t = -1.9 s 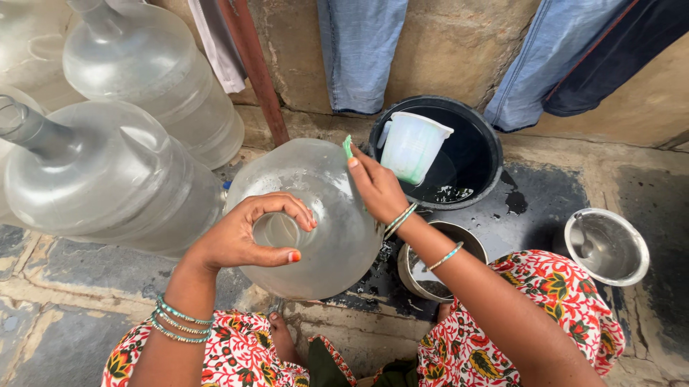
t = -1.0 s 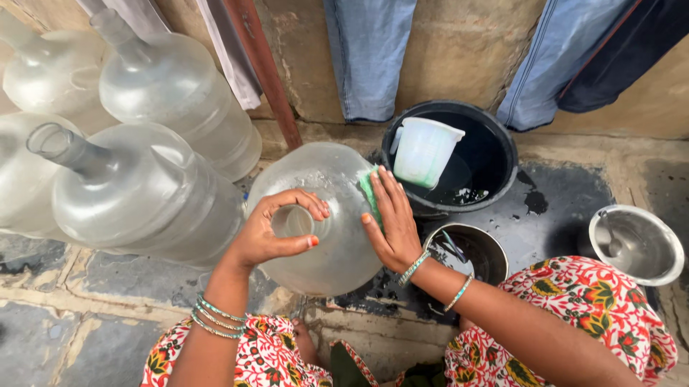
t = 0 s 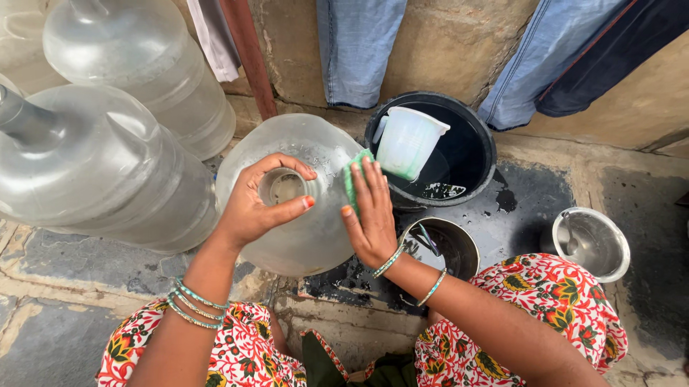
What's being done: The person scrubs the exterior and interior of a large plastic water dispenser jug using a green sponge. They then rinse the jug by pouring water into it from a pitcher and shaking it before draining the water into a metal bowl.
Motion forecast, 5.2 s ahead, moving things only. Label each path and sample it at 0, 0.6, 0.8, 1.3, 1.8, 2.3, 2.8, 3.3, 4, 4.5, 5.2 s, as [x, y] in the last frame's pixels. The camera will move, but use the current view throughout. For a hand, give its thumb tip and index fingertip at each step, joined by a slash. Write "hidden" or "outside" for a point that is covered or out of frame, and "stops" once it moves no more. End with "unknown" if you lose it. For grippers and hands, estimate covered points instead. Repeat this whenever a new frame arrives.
large clear plastic water jug: [295, 196] [303, 198] [298, 198] [288, 221] [305, 231] [303, 216] [305, 213] [315, 222] [326, 227] stops
green scrub sponge: [355, 178] [340, 209] [336, 202] [311, 183] [312, 178] [313, 187] [311, 206] [318, 200] [325, 176] [333, 190] [340, 193]
left hand: [308, 203]/[306, 180] [330, 224]/[329, 169] [327, 211]/[320, 160] [305, 188]/[270, 148] [315, 189]/[281, 157] [314, 175]/[279, 155] [303, 171]/[291, 155] [269, 172]/[280, 124] [277, 177]/[304, 146] [281, 181]/[300, 164] [286, 177]/[305, 156]
right hand: [347, 207]/[356, 166] [320, 228]/[337, 178] [316, 222]/[327, 172] [312, 212]/[311, 181] [321, 210]/[310, 181] [299, 254]/[316, 185] [293, 270]/[317, 191] [357, 204]/[314, 153] [355, 156]/[310, 160] [354, 168]/[312, 153] [359, 179]/[320, 153]

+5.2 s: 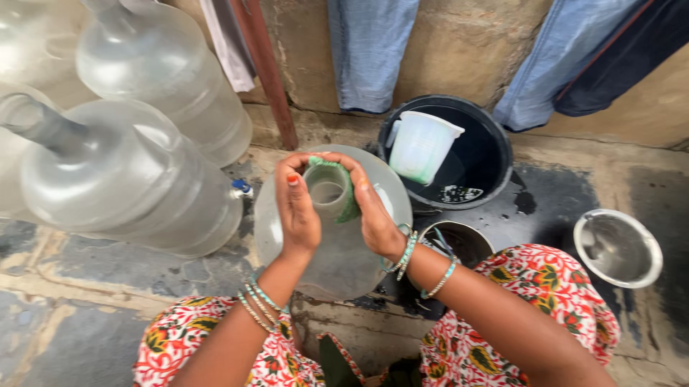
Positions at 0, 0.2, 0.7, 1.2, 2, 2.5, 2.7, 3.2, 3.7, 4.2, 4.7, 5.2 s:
large clear plastic water jug: [332, 224] [331, 222] [322, 214] [321, 213] [323, 215] [308, 209] [305, 204] [295, 208] [300, 199] [308, 199] [312, 195] [314, 195]
green scrub sponge: [344, 193] [343, 196] [328, 205] [323, 201] [339, 233] [313, 211] [327, 177] [321, 180] [312, 216] [327, 194] stops
left hand: [294, 180]/[312, 159] [294, 174]/[313, 146] [275, 163]/[319, 157] [275, 168]/[316, 159] [338, 207]/[321, 161] [291, 174]/[272, 146] [270, 167]/[244, 138] [266, 165]/[229, 146] [287, 162]/[247, 146] [298, 192]/[290, 144] [310, 177]/[297, 143] [314, 176]/[301, 140]
right hand: [361, 180]/[326, 157] [362, 193]/[336, 151] [312, 283]/[322, 212] [300, 276]/[301, 210] [296, 315]/[290, 245] [321, 255]/[305, 229] [339, 216]/[318, 194] [337, 219]/[311, 194] [293, 295]/[275, 244] [319, 283]/[291, 225] stops

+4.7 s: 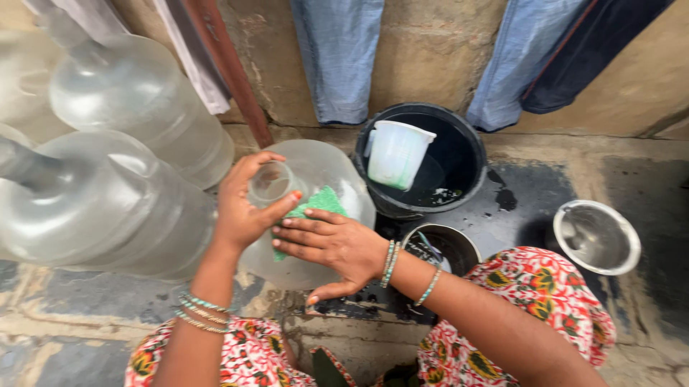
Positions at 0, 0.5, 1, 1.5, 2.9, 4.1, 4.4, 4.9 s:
large clear plastic water jug: [299, 212] [302, 212] [299, 212] [299, 211] [300, 215] [293, 221] [287, 222] [288, 223]
green scrub sponge: [314, 210] [317, 208] [317, 210] [314, 212] [333, 226] [313, 236] [319, 217] [354, 178]
left hand: [296, 194]/[280, 161] [300, 193]/[285, 157] [299, 195]/[284, 160] [299, 193]/[283, 159] [325, 186]/[291, 165] [317, 181]/[279, 156] [301, 179]/[267, 156] [303, 179]/[267, 157]
right hand: [311, 302]/[278, 242] [313, 298]/[279, 238] [311, 300]/[279, 242] [306, 303]/[274, 241] [319, 308]/[291, 264] [312, 306]/[280, 266] [322, 271]/[299, 236] [361, 193]/[358, 174]

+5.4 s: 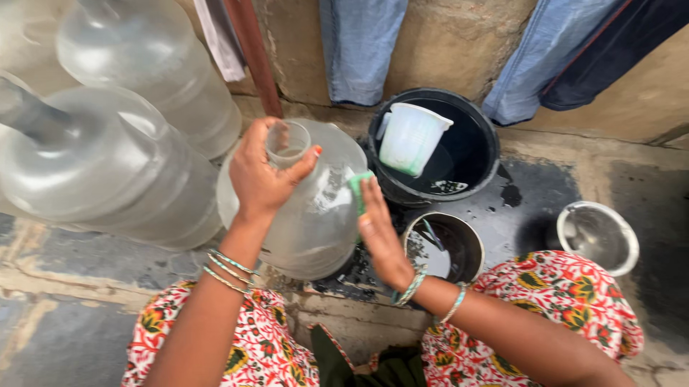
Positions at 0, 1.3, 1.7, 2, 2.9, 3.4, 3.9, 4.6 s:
large clear plastic water jug: [294, 198] [298, 201] [299, 205] [287, 204] [300, 202] [308, 205] [309, 204] [314, 195]
green scrub sponge: [360, 188] [317, 230] [336, 207] [334, 187] [351, 176] [333, 209] [340, 198] [381, 223]
left hand: [318, 150]/[281, 127] [320, 180]/[291, 124] [323, 171]/[307, 133] [295, 143]/[265, 122] [320, 162]/[288, 134] [332, 171]/[300, 148] [325, 186]/[305, 150] [322, 181]/[318, 139]
right hand: [363, 218]/[365, 180] [317, 280]/[306, 260] [346, 226]/[338, 175] [338, 224]/[328, 179] [332, 219]/[332, 159] [292, 300]/[300, 221] [334, 272]/[312, 222] [278, 272]/[256, 239]

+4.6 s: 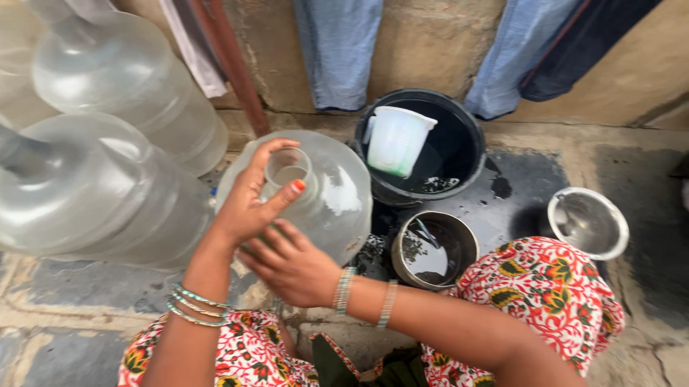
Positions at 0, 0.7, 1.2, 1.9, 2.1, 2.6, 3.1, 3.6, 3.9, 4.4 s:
green scrub sponge: [363, 224] [395, 238] [417, 262] stops
white plastic pitcher: [398, 141] [398, 141] [398, 141] [398, 153] [399, 152] [404, 132] [368, 130] [349, 135] [349, 145] [427, 127]
left hand: [302, 186]/[294, 145] [298, 173]/[290, 136] [289, 182]/[278, 142] [284, 183]/[275, 145] [285, 180]/[278, 143] [291, 158]/[297, 135] [276, 129]/[310, 125] [284, 132]/[311, 126] [283, 136]/[309, 129] [281, 160]/[290, 134]
right hand: [268, 283]/[242, 252] [411, 263]/[402, 260] [394, 194]/[401, 180] [399, 144]/[432, 133] [400, 158]/[422, 142] [415, 146]/[420, 132] [400, 134]/[418, 112] [358, 143]/[363, 114] [349, 139]/[350, 109] [438, 134]/[450, 117]

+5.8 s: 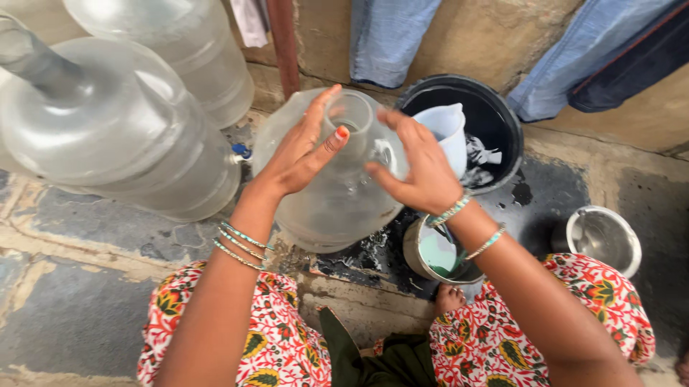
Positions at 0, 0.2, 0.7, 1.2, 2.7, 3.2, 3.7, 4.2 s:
large clear plastic water jug: [333, 172] [333, 169] [420, 39] [339, 131] [352, 129] [364, 127] [365, 138] [367, 144]
left hand: [344, 135]/[334, 83] [300, 102]/[287, 64] [130, 59]/[148, 52] [241, 60]/[204, 64] [253, 83]/[234, 70] [262, 94]/[254, 85] [263, 96]/[253, 94] [264, 96]/[248, 97]
right hand: [370, 170]/[384, 120] [321, 134]/[342, 93] outside [493, 139]/[478, 181] [523, 135]/[497, 159] [517, 165]/[533, 138] [511, 174]/[530, 147] [524, 149]/[515, 174]

